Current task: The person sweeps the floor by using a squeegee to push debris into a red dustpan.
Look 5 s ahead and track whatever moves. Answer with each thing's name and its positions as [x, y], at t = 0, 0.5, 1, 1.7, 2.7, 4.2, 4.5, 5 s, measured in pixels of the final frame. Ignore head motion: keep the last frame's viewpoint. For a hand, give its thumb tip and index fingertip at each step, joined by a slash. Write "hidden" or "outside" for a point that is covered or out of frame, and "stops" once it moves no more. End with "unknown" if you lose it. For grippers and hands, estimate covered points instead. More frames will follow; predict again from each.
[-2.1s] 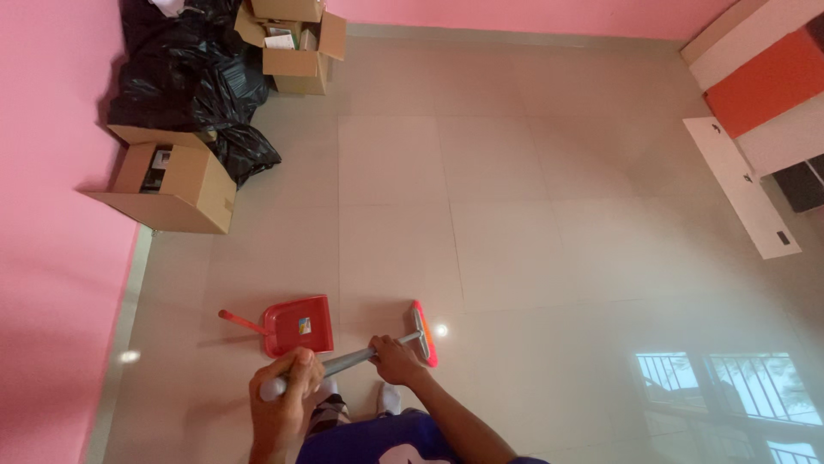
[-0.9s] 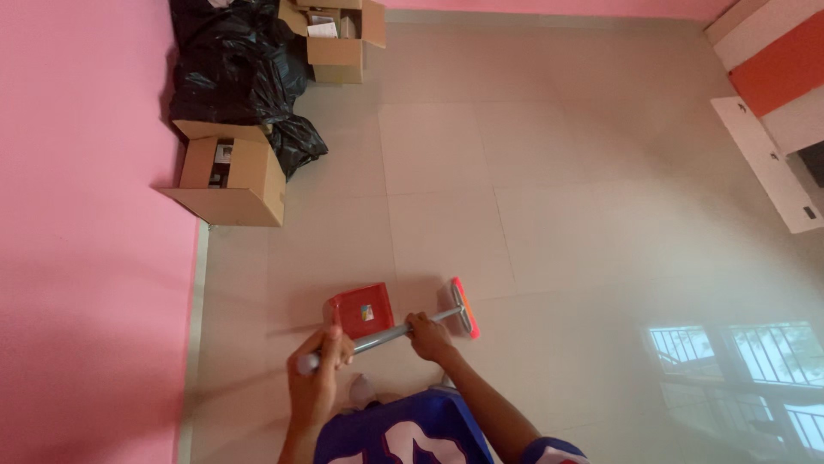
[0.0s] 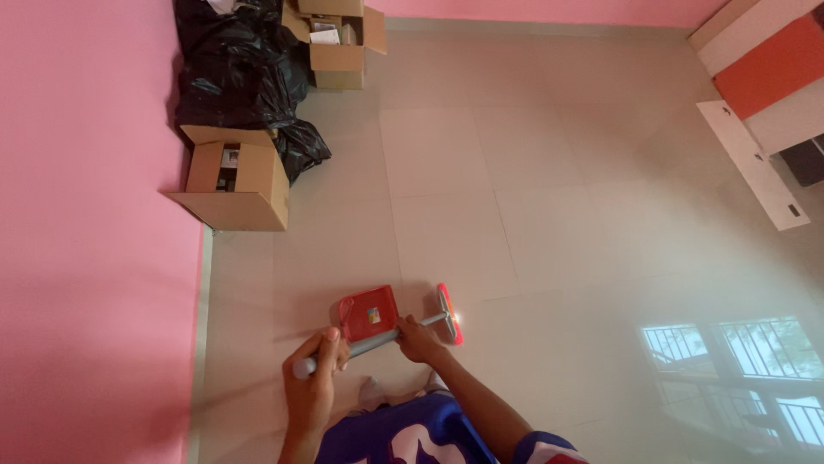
red squeegee broom with gray handle: [390, 335] [364, 339] [477, 322] [466, 324] [496, 307] [532, 317] [536, 307] [610, 302]
left hand: [332, 329]/[339, 361] [328, 332]/[327, 367] [448, 324]/[448, 346] [425, 313]/[435, 348] [473, 285]/[476, 319] [537, 293]/[536, 328] [541, 280]/[542, 317] [622, 291]/[617, 317]
right hand: [395, 336]/[396, 327] [367, 346]/[369, 335] [472, 322]/[473, 316] [450, 332]/[452, 324] [476, 317]/[481, 311] [505, 328]/[506, 318] [503, 319]/[504, 312] [580, 306]/[582, 299]

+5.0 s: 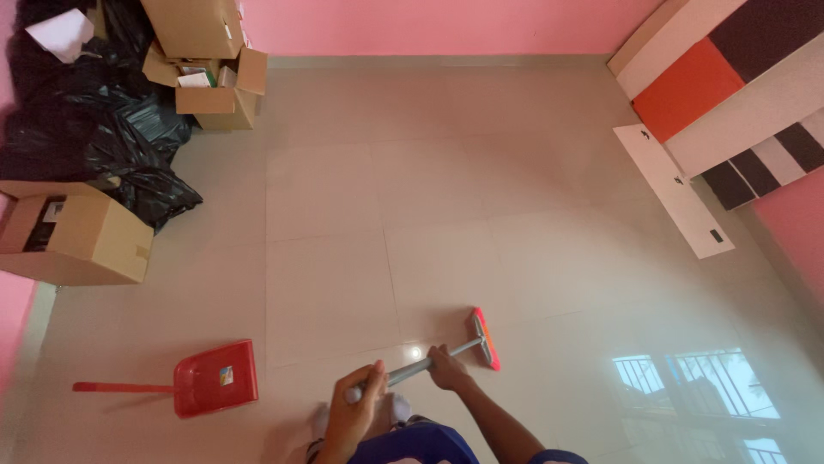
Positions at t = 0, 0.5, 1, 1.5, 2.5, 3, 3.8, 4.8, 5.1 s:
red squeegee broom with gray handle: [422, 365] [371, 369] [426, 366] [393, 356] [469, 348] [482, 347] [555, 336] [561, 333] [525, 329]
left hand: [381, 365]/[378, 396] [306, 366]/[308, 411] [384, 361]/[381, 392] [338, 344]/[337, 388] [436, 342]/[431, 378] [459, 342]/[459, 374] [545, 334]/[548, 356] [562, 325]/[561, 353] [543, 308]/[537, 346]
right hand: [423, 362]/[426, 353] [373, 373]/[376, 363] [426, 367]/[430, 361] [388, 364]/[393, 356] [452, 359]/[455, 351] [466, 349]/[467, 344] [534, 341]/[537, 336] [537, 333]/[537, 332] [492, 339]/[493, 335]

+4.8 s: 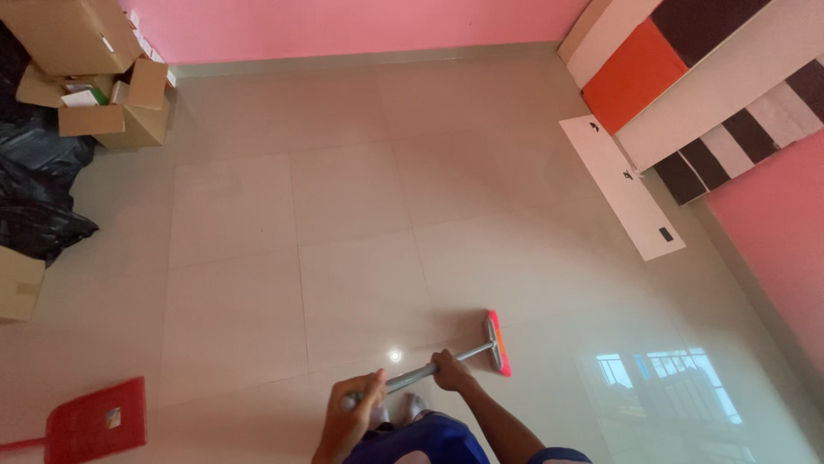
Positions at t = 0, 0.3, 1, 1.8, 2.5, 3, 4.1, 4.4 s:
red squeegee broom with gray handle: [426, 370] [369, 372] [488, 363] [499, 352] [497, 324] [516, 329] [537, 307] [572, 305]
left hand: [381, 373]/[378, 407] [315, 366]/[305, 412] [463, 367]/[458, 396] [474, 354]/[471, 376] [475, 305]/[469, 343] [503, 318]/[501, 353] [553, 285]/[549, 318] [571, 281]/[566, 317]
right hand: [427, 363]/[429, 361] [369, 374]/[373, 369] [475, 356]/[480, 356] [482, 346]/[491, 346] [477, 336]/[482, 329] [494, 332]/[497, 331] [511, 320]/[512, 316] [543, 318]/[543, 313]

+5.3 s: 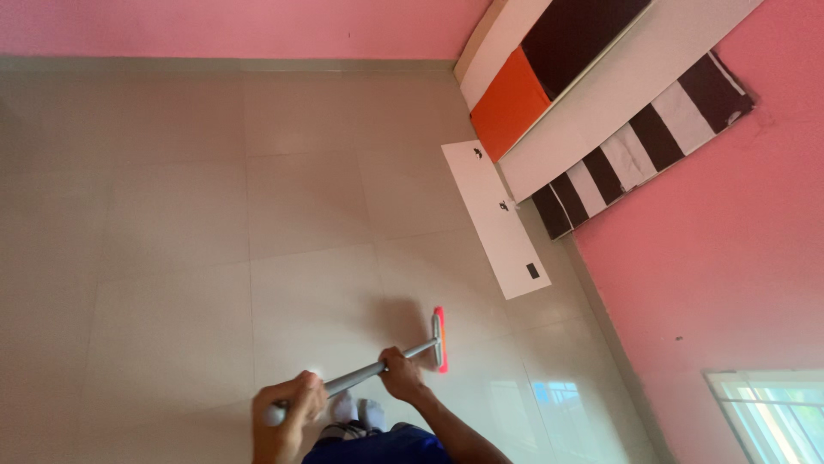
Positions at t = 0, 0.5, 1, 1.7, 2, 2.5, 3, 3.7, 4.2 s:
red squeegee broom with gray handle: [375, 369] [350, 366] [392, 345] [407, 357] [463, 348] [416, 343] [518, 343] [495, 352] [520, 359]
left hand: [309, 375]/[299, 416] [302, 364]/[296, 385] [330, 338]/[322, 373] [371, 351]/[364, 392] [436, 344]/[433, 376] [384, 333]/[376, 372] [505, 335]/[503, 360] [467, 354]/[465, 383] [509, 351]/[501, 385]
right hand: [378, 369]/[382, 360] [351, 363]/[358, 364] [393, 348]/[395, 343] [397, 367]/[401, 358] [450, 354]/[453, 346] [403, 350]/[404, 346] [497, 343]/[499, 341] [471, 362]/[474, 355] [496, 354]/[500, 357]

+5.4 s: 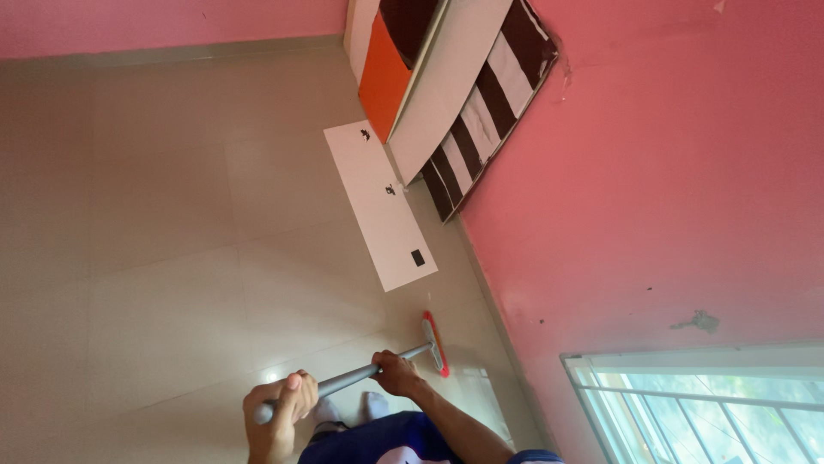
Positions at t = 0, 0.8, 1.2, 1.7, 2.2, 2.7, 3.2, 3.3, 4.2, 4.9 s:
red squeegee broom with gray handle: [368, 371] [355, 375] [368, 373] [287, 389] [289, 387] [237, 411] [278, 399] [262, 405] [189, 408] [151, 412]
left hand: [294, 373]/[288, 415] [290, 382]/[279, 425] [289, 386]/[280, 427] [194, 397]/[181, 438] [174, 403]/[178, 439] [122, 429]/outside [178, 405]/[169, 446] [166, 403]/[150, 445] [63, 433]/outside outside
right hand: [373, 371]/[377, 367] [358, 369]/[364, 367] [377, 375]/[381, 368] [302, 378]/[311, 379] [318, 381]/[324, 377] [261, 399]/[274, 397] [301, 392]/[310, 386] [290, 396]/[297, 392] [231, 389]/[242, 389] [207, 399]/[215, 391]

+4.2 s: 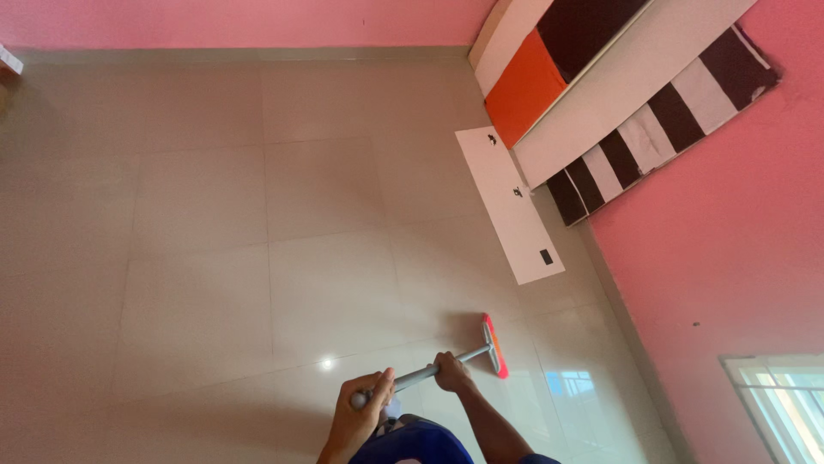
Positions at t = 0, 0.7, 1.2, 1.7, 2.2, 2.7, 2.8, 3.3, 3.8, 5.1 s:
red squeegee broom with gray handle: [429, 370] [409, 368] [342, 384] [340, 377] [282, 390] [341, 385] [351, 389] [202, 409] [230, 406] [185, 380]
left hand: [388, 372]/[381, 405] [353, 380]/[349, 422] [283, 394]/[270, 434] [257, 384]/[255, 419] [196, 399]/[185, 440] [268, 397]/[270, 425] [287, 406]/[279, 437] [56, 435]/outside [114, 423]/outside [41, 371]/[38, 399]
right hand: [424, 362]/[431, 363] [406, 369]/[410, 363] [346, 375]/[354, 373] [355, 371]/[361, 364] [304, 385]/[306, 380] [357, 380]/[363, 372] [364, 383]/[369, 377] [242, 400]/[250, 392] [268, 390]/[273, 386] [233, 375]/[245, 369]

